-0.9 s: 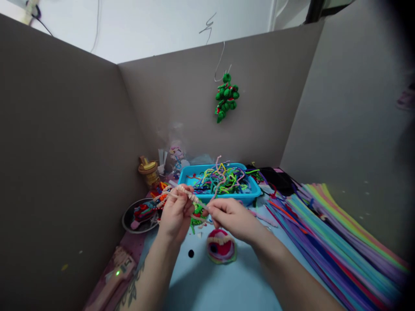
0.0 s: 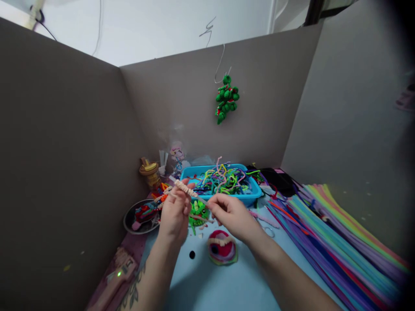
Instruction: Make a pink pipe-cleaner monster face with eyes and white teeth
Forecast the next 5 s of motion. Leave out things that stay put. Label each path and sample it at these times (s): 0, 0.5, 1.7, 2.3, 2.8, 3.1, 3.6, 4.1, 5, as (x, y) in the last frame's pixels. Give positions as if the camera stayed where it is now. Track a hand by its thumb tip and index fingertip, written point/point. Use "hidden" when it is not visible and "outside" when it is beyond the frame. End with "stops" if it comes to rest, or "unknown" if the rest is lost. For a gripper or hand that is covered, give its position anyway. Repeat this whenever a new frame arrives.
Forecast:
cream pipe cleaner: (185, 188) (189, 196) (202, 197) (200, 226) (200, 234) (197, 232) (196, 238) (200, 239) (209, 204)
translucent glue stick: (197, 196) (198, 202) (211, 191) (209, 202) (207, 200) (203, 198) (204, 198) (206, 199) (204, 202)
left hand: (183, 190)/(186, 184) (187, 192)/(187, 190) (198, 200)/(202, 198) (209, 203)/(209, 203) (212, 204)/(209, 204) (206, 197)/(204, 200) (205, 199)/(202, 198) (210, 204)/(209, 200) (205, 203)/(206, 204)
right hand: (208, 205)/(210, 213) (208, 204)/(205, 210) (215, 199)/(211, 195) (215, 203)/(212, 201) (219, 203)/(208, 202) (215, 204)/(207, 199) (217, 201)/(209, 201) (218, 203)/(205, 198) (213, 207)/(206, 201)

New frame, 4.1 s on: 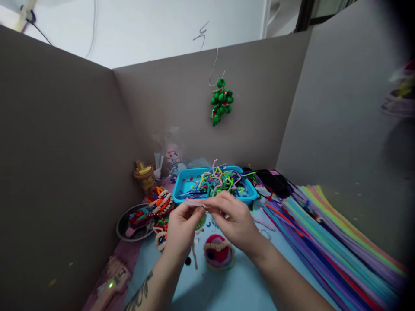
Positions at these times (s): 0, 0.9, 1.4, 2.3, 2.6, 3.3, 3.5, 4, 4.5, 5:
cream pipe cleaner: (195, 246) (204, 209) (192, 249) (193, 240) (217, 238) (200, 182) (194, 196) (201, 197) (206, 212) (205, 207)
left hand: (205, 208)/(204, 205) (200, 208)/(201, 209) (208, 209)/(206, 210) (205, 209)/(205, 211) (207, 211)/(204, 213) (201, 206)/(196, 199) (200, 206)/(191, 197) (203, 212)/(202, 205) (203, 215)/(206, 213) (204, 210)/(204, 214)
right hand: (213, 208)/(200, 203) (208, 212)/(200, 206) (216, 206)/(205, 203) (212, 206)/(209, 207) (209, 207)/(206, 208) (207, 210)/(205, 212) (206, 212)/(206, 212) (206, 208)/(213, 207) (207, 210)/(218, 206) (210, 209)/(216, 217)

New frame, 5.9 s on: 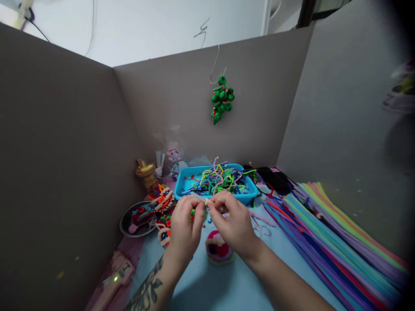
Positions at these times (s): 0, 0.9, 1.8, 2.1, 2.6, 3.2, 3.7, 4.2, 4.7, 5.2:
cream pipe cleaner: (207, 202) (208, 202) (185, 217) (201, 210) (190, 204) (205, 205) (195, 229) (204, 200) (205, 200) (202, 203)
translucent glue stick: (205, 200) (203, 200) (205, 200) (202, 203) (198, 223) (199, 203) (200, 201) (201, 199) (202, 199) (199, 202)
left hand: (201, 206)/(203, 214) (198, 204)/(201, 196) (195, 204)/(201, 201) (195, 206)/(200, 209) (193, 211)/(188, 217) (198, 204)/(201, 202) (204, 203)/(201, 210) (200, 199)/(199, 205) (200, 200)/(200, 202) (201, 207)/(201, 197)
right hand: (211, 205)/(215, 212) (210, 200)/(217, 200) (214, 199)/(207, 200) (209, 203)/(202, 205) (203, 221)/(196, 227) (205, 206)/(205, 206) (210, 207)/(200, 204) (207, 203)/(203, 200) (208, 202)/(205, 204) (210, 205)/(205, 205)

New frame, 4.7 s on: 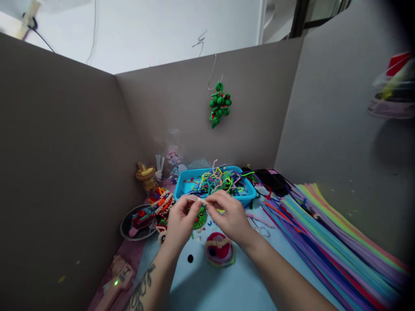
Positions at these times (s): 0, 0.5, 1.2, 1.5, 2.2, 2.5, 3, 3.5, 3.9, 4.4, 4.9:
cream pipe cleaner: (204, 202) (201, 205) (202, 206) (205, 210) (209, 209) (210, 207) (210, 211) (205, 207) (205, 202) (204, 206) (206, 202)
left hand: (200, 202)/(200, 204) (201, 209)/(201, 199) (199, 210)/(201, 209) (203, 212)/(206, 211) (208, 214)/(212, 214) (207, 213)/(209, 212) (206, 213)/(208, 212) (203, 210)/(203, 209) (204, 206)/(200, 207) (204, 202)/(198, 203) (202, 203)/(197, 204)
right hand: (208, 204)/(205, 206) (210, 206)/(205, 207) (212, 207)/(205, 208) (208, 209)/(205, 211) (214, 206)/(211, 212) (213, 204)/(213, 211) (213, 206)/(213, 212) (210, 207)/(206, 210) (211, 206)/(204, 207) (211, 205)/(204, 204) (212, 203)/(208, 200)

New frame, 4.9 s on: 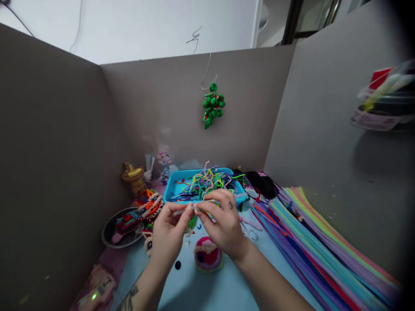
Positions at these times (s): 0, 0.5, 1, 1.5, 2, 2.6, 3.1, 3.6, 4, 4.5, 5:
cream pipe cleaner: (195, 208) (197, 211) (198, 215) (196, 214) (195, 214) (198, 216) (199, 217) (198, 229) (194, 233) (195, 228) (191, 244)
translucent glue stick: (192, 207) (194, 210) (195, 215) (194, 213) (189, 216) hidden hidden (200, 237) (193, 242) (193, 236) (188, 263)
left hand: (192, 209)/(187, 210) (193, 215)/(191, 213) (194, 222)/(194, 217) (191, 215)/(193, 212) (190, 220)/(188, 218) (193, 223)/(193, 217) (195, 223)/(196, 219) (193, 217)/(191, 210) (192, 217)/(190, 208) (192, 224)/(197, 219) (197, 222)/(196, 215)
right hand: (202, 210)/(197, 206) (202, 211)/(200, 215) (201, 215)/(203, 222) (199, 216)/(199, 215) (198, 216)/(195, 218) (199, 216)/(201, 220) (201, 214)/(205, 211) (198, 217)/(207, 214) (198, 216)/(200, 214) (197, 225)/(201, 221) (200, 224)/(197, 236)

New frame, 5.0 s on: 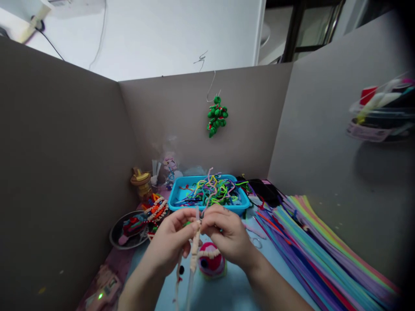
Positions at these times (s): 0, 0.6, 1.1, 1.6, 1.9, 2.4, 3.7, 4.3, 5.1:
cream pipe cleaner: (196, 244) (196, 236) (196, 235) (195, 234) (196, 234) (196, 238) (201, 240) (199, 229) (198, 232)
translucent glue stick: (193, 261) (196, 252) (197, 250) (200, 261) (196, 248) (196, 262) (204, 265) (202, 234) (198, 232)
left hand: (202, 223)/(201, 217) (198, 222)/(198, 213) (197, 220)/(196, 213) (197, 214)/(195, 208) (197, 219)/(195, 211) (199, 219)/(197, 213) (200, 222)/(197, 217) (196, 220)/(194, 221) (197, 225)/(193, 229)
right hand: (205, 225)/(202, 236) (198, 223)/(205, 227) (198, 224)/(203, 224) (205, 219)/(200, 221) (197, 221)/(206, 227) (202, 225)/(202, 232) (200, 222)/(204, 227) (202, 223)/(201, 229) (196, 233)/(199, 239)

